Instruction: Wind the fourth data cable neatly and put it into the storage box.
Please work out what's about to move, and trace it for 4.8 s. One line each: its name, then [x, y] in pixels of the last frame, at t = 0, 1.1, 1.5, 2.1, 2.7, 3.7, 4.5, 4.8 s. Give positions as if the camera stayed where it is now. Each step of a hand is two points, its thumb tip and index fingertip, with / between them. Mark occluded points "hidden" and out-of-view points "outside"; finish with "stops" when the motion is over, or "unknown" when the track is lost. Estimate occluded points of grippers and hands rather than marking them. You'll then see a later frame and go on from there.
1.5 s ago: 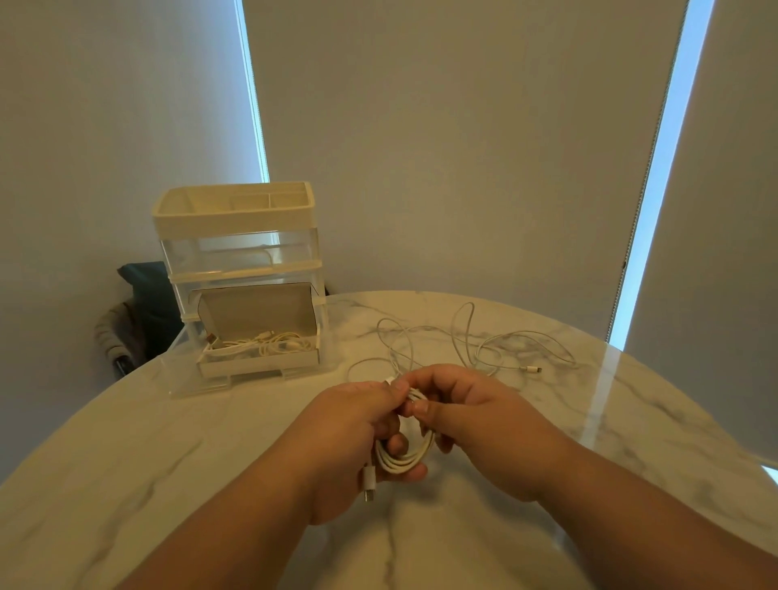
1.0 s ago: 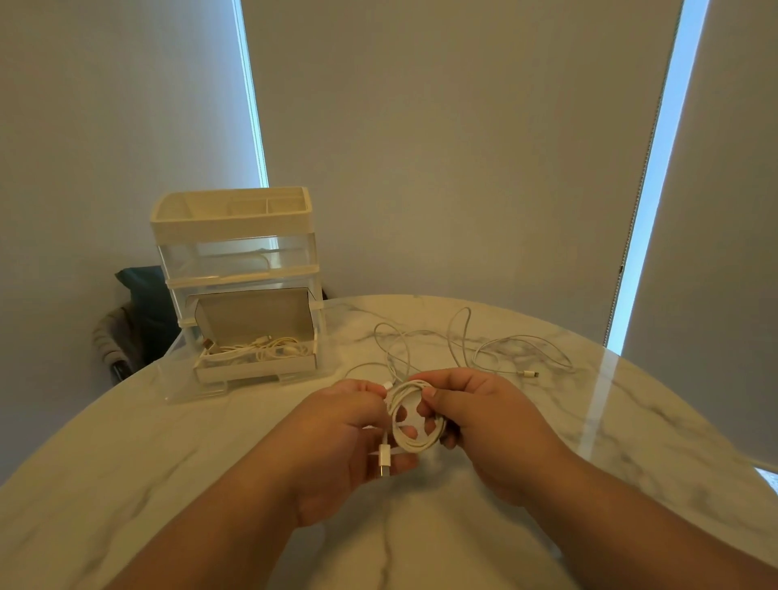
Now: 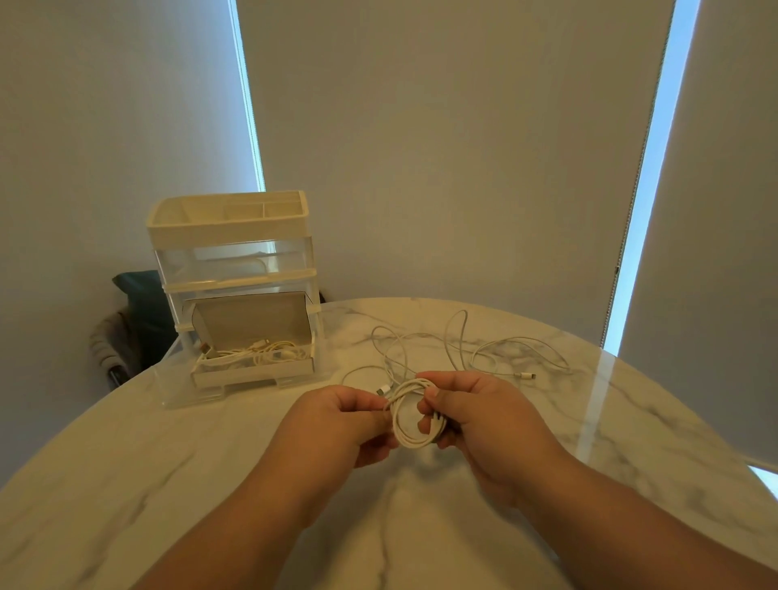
coiled white data cable: [416, 412] [399, 410] [401, 412] [408, 408] [414, 403] [412, 408] [403, 397] [395, 395]
left hand: [387, 421]/[390, 418] [385, 400]/[391, 401] [390, 404]/[403, 399] [397, 402]/[387, 404] [401, 397]/[399, 402] [393, 396]/[403, 397] [382, 380]/[394, 376] [376, 391]/[380, 382]
right hand: [428, 393]/[414, 382] [415, 399]/[406, 382] [415, 401]/[404, 383] [420, 396]/[414, 384] [422, 394]/[417, 372] [420, 397]/[413, 376] [424, 414]/[408, 369] [411, 421]/[407, 371]

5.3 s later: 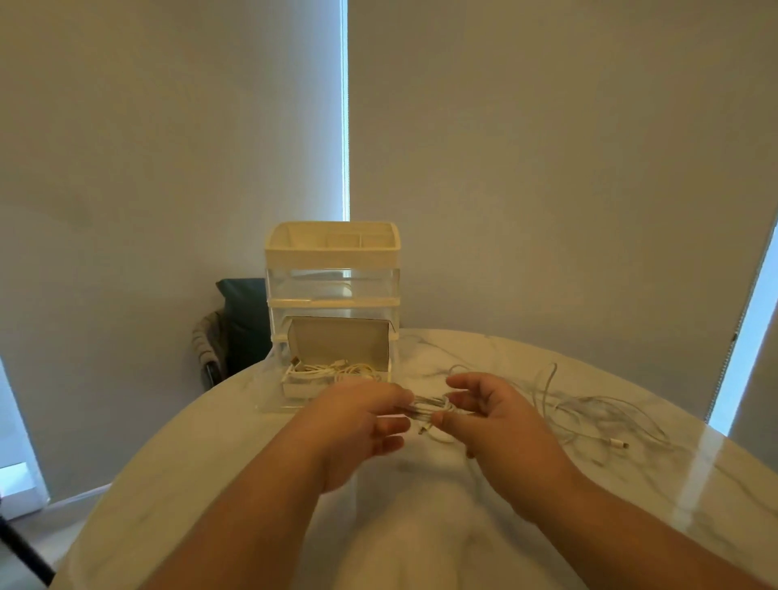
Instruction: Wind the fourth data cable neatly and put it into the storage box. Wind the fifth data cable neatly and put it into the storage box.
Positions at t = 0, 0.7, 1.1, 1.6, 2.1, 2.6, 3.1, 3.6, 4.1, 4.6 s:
coiled white data cable: [428, 410] [363, 352] [367, 366] [365, 362] [352, 364] [360, 366] [368, 368] stops
long white data cable: [553, 414] [553, 414] [553, 414] [553, 414] [553, 414] [553, 414] [553, 414] [553, 414] [553, 414] [536, 407]
left hand: [412, 396]/[414, 399] [359, 353]/[358, 342] [358, 364]/[362, 356] [345, 353]/[352, 343] [336, 357]/[335, 348] [330, 372]/[335, 369] [332, 354]/[331, 344] [422, 344]/[428, 331] [486, 472]/[469, 426] [454, 400]/[454, 411]
right hand: [432, 416]/[444, 381] [364, 349]/[370, 350] [374, 357]/[377, 375] [373, 349]/[376, 360] [350, 363]/[354, 380] [344, 363]/[357, 382] [355, 339]/[361, 358] [500, 363]/[477, 345] [509, 444]/[515, 423] [533, 436]/[540, 445]

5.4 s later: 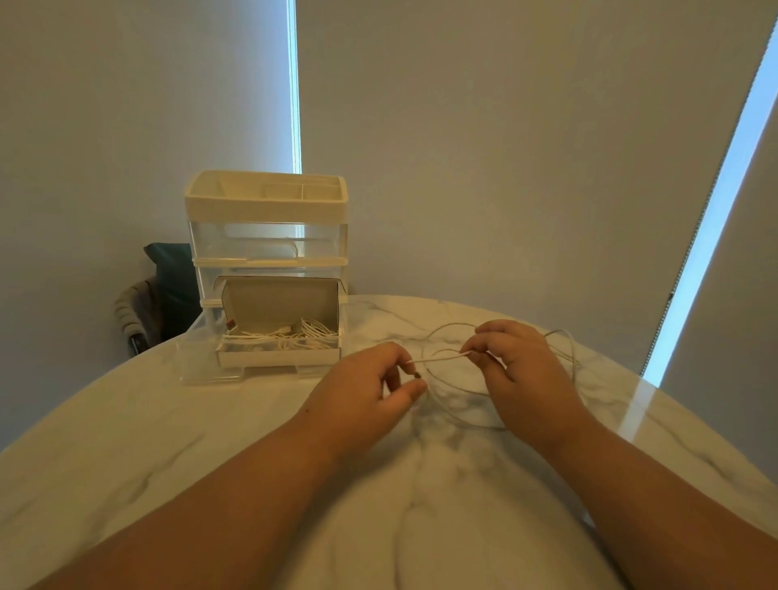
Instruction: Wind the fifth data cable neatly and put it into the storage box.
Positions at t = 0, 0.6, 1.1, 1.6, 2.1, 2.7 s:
long white data cable: [468, 371] [515, 387] [556, 392] [508, 392] [503, 398] [494, 398]
left hand: [422, 377]/[415, 375] [387, 356]/[374, 370] [420, 367]/[418, 372] [417, 371]/[423, 373] [414, 367]/[442, 370] [374, 322]/[376, 336]
right hand: [474, 354]/[460, 354] [532, 325]/[517, 325] [439, 363]/[427, 368] [463, 347]/[448, 350] [480, 347]/[463, 352] [473, 369]/[469, 378]

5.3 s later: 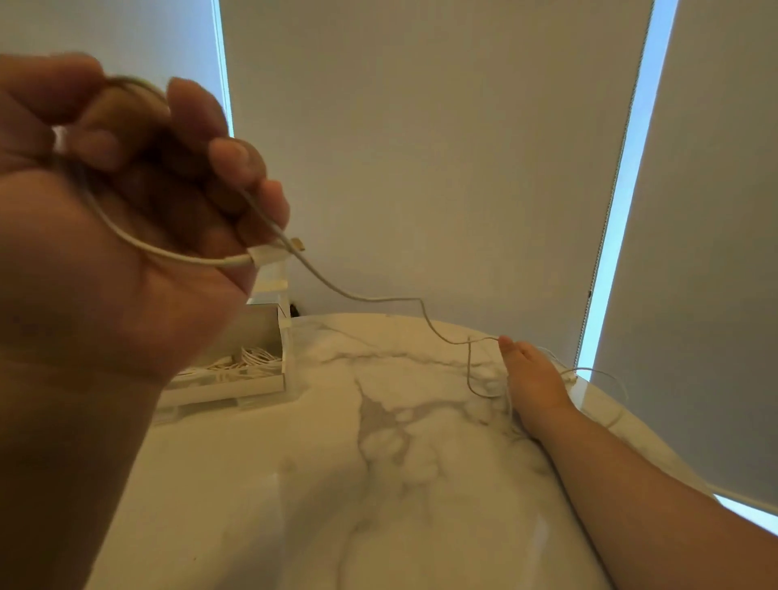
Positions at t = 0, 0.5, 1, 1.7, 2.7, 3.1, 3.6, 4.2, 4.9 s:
long white data cable: [424, 316] [422, 372] [424, 377] [410, 373] [427, 334] [449, 340] [424, 354] [416, 392] [417, 411]
right hand: [506, 334]/[500, 363] [465, 339]/[462, 356] [464, 337]/[463, 346] [396, 373]/[392, 380] [496, 298]/[471, 318] [495, 359]/[477, 359] [436, 397]/[429, 404] [432, 427]/[410, 426] [434, 412]/[418, 422]

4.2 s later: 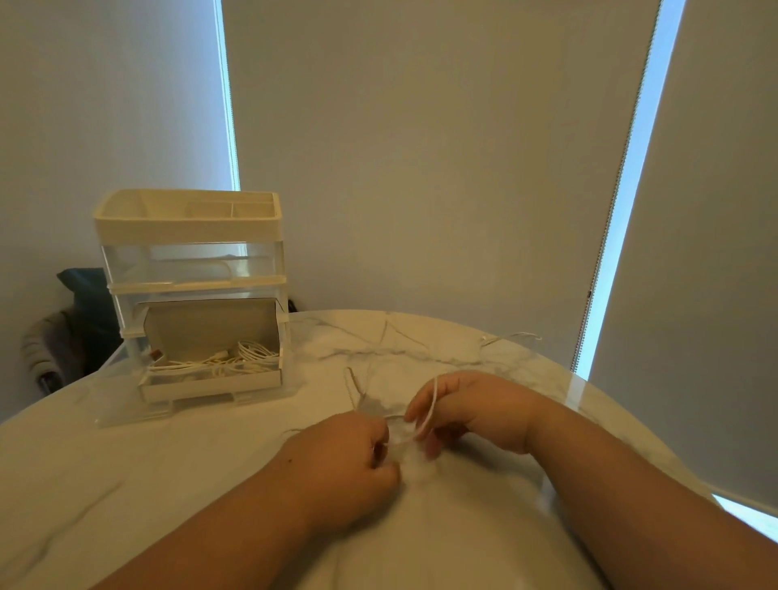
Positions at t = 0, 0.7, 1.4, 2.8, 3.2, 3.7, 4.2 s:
long white data cable: [416, 389] [416, 408] [415, 382] [393, 358] [409, 385] [395, 383] [384, 384]
left hand: [406, 453]/[385, 456] [460, 543]/[457, 537] [367, 386]/[357, 396] [369, 425]/[403, 394] [369, 377]/[361, 401] [336, 357]/[348, 381] [319, 345]/[344, 370]
right hand: [431, 425]/[410, 423] [433, 410]/[416, 420] [485, 383]/[479, 375] [361, 386]/[363, 376] [446, 383]/[448, 393] [371, 430]/[349, 411] [367, 442]/[378, 457]

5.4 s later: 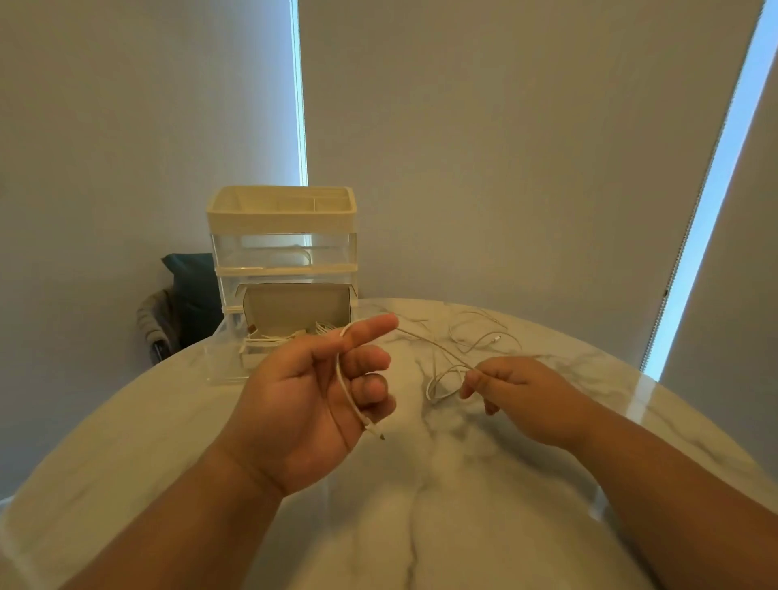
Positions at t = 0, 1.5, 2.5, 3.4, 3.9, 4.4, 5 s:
long white data cable: [444, 359] [445, 373] [449, 370] [424, 377] [423, 383] [418, 389] [425, 382]
left hand: [351, 341]/[404, 329] [423, 406]/[453, 400] [425, 409]/[452, 404] [361, 348]/[374, 315] [366, 373]/[371, 331] [415, 431]/[433, 429] [413, 408]/[447, 430]
right hand: [467, 372]/[465, 398] [446, 354]/[443, 358] [445, 362]/[440, 366] [382, 447]/[354, 447] [382, 455]/[373, 449] [398, 424]/[388, 423] [420, 399]/[409, 403]

